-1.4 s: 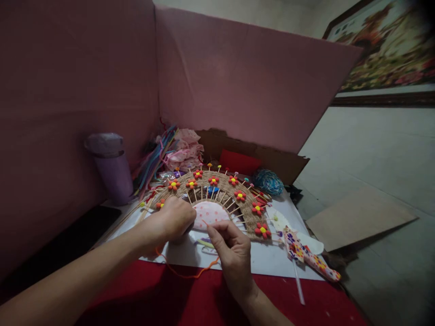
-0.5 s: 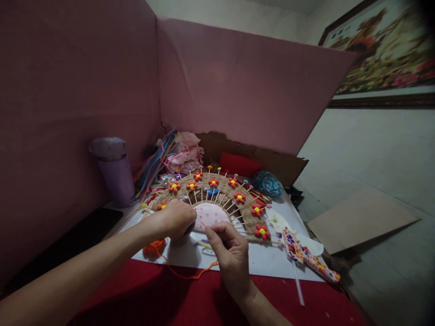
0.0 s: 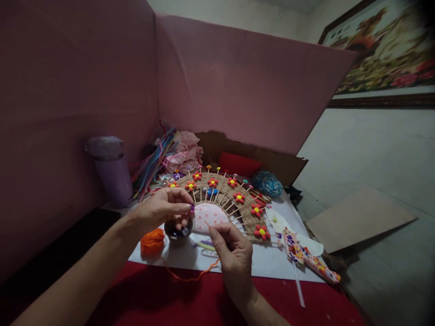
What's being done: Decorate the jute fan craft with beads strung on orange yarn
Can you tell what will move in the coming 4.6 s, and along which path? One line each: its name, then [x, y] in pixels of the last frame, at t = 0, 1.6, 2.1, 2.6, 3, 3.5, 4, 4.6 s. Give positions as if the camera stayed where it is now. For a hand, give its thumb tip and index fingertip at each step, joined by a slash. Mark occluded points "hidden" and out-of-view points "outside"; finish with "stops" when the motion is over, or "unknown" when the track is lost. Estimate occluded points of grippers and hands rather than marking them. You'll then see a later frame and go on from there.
small metal cup of beads: [179, 229] [179, 229] [179, 229] [179, 229] [179, 229] [179, 229] [178, 227] [192, 241]
orange yarn strand: [197, 278] hidden hidden [190, 262] [193, 269] [192, 272] [195, 269] [196, 269]
left hand: [192, 208]/[191, 205] [177, 201]/[181, 202] [180, 213]/[183, 214] [184, 226]/[181, 229] [180, 226]/[185, 230] [181, 222]/[188, 230] [176, 234]/[180, 229] [171, 248]/[182, 258]

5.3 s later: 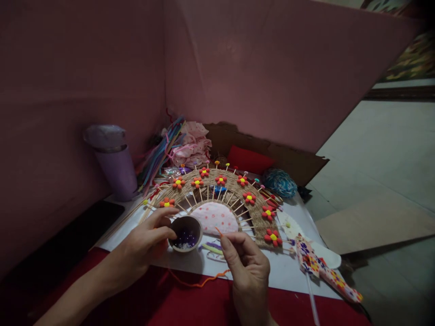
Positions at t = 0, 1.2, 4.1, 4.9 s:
orange yarn strand: [203, 284] [201, 283] [227, 232] [210, 220]
left hand: [166, 233]/[178, 238] [182, 247]/[187, 240] [232, 158]/[234, 156] [228, 157]/[222, 166]
right hand: [223, 240]/[220, 245] [221, 243]/[217, 247] [244, 190]/[236, 198] [225, 165]/[223, 171]

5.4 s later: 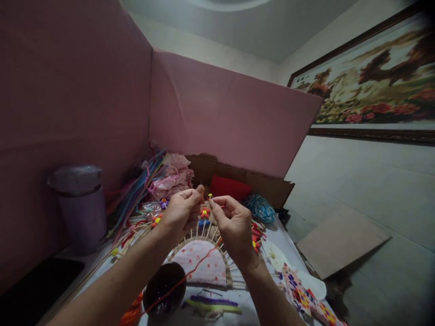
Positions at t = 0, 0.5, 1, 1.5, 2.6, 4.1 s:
left hand: [204, 187]/[198, 201] [200, 200]/[203, 194] [206, 194]/[208, 196] [206, 197]/[205, 197] [207, 196]/[206, 201] [206, 197]/[206, 202]

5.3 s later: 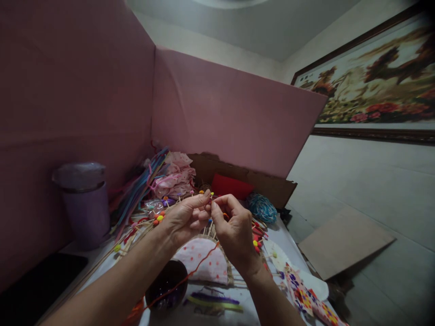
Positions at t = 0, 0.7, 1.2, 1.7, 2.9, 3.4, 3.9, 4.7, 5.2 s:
orange yarn strand: [200, 264] [200, 264] [200, 264] [201, 267] [201, 266] [200, 265] [200, 265] [204, 271] [201, 270]
left hand: [208, 196]/[208, 200] [217, 194]/[214, 202] [213, 190]/[208, 194] [213, 193]/[208, 203] [191, 175]/[185, 188] [214, 198]/[215, 202] [207, 198]/[210, 201] [182, 177]/[185, 180] [208, 189]/[211, 187]
right hand: [214, 204]/[211, 209] [215, 201]/[214, 207] [215, 202]/[214, 208] [213, 204]/[211, 207] [216, 202]/[216, 212] [217, 201]/[216, 208] [215, 203]/[213, 212] [222, 203]/[220, 211] [217, 203]/[216, 209]

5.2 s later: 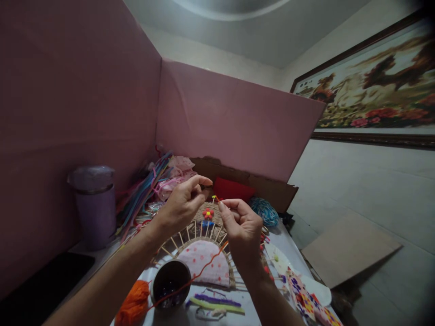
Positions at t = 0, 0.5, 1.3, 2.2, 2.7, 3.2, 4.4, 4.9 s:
orange yarn strand: [205, 267] [205, 266] [205, 267] [206, 267] [206, 266] [206, 266] [205, 262] [213, 255]
left hand: [211, 191]/[213, 189] [203, 185]/[205, 191] [208, 188]/[200, 202] [209, 190]/[210, 196] [212, 193]/[213, 199] [210, 193]/[209, 189] [224, 219]/[217, 220] unknown
right hand: [220, 204]/[219, 210] [221, 204]/[220, 211] [218, 204]/[216, 211] [221, 203]/[221, 208] [222, 203]/[220, 209] [223, 202]/[222, 208] [235, 198]/[233, 202] [233, 199]/[231, 203]

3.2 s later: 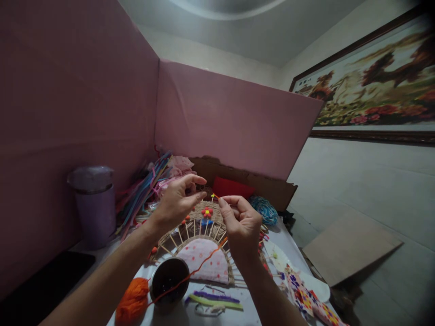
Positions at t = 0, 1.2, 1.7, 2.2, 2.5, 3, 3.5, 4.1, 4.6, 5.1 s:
orange yarn strand: [203, 263] [202, 258] [210, 252] [227, 240] [207, 259] [206, 264] stops
left hand: [207, 191]/[206, 187] [219, 215]/[213, 217] unknown
right hand: [220, 200]/[219, 205] [231, 196]/[229, 200] [230, 197]/[228, 201] [231, 196]/[228, 201] [227, 201]/[224, 205] [220, 204]/[218, 210] [216, 205]/[214, 210] stops

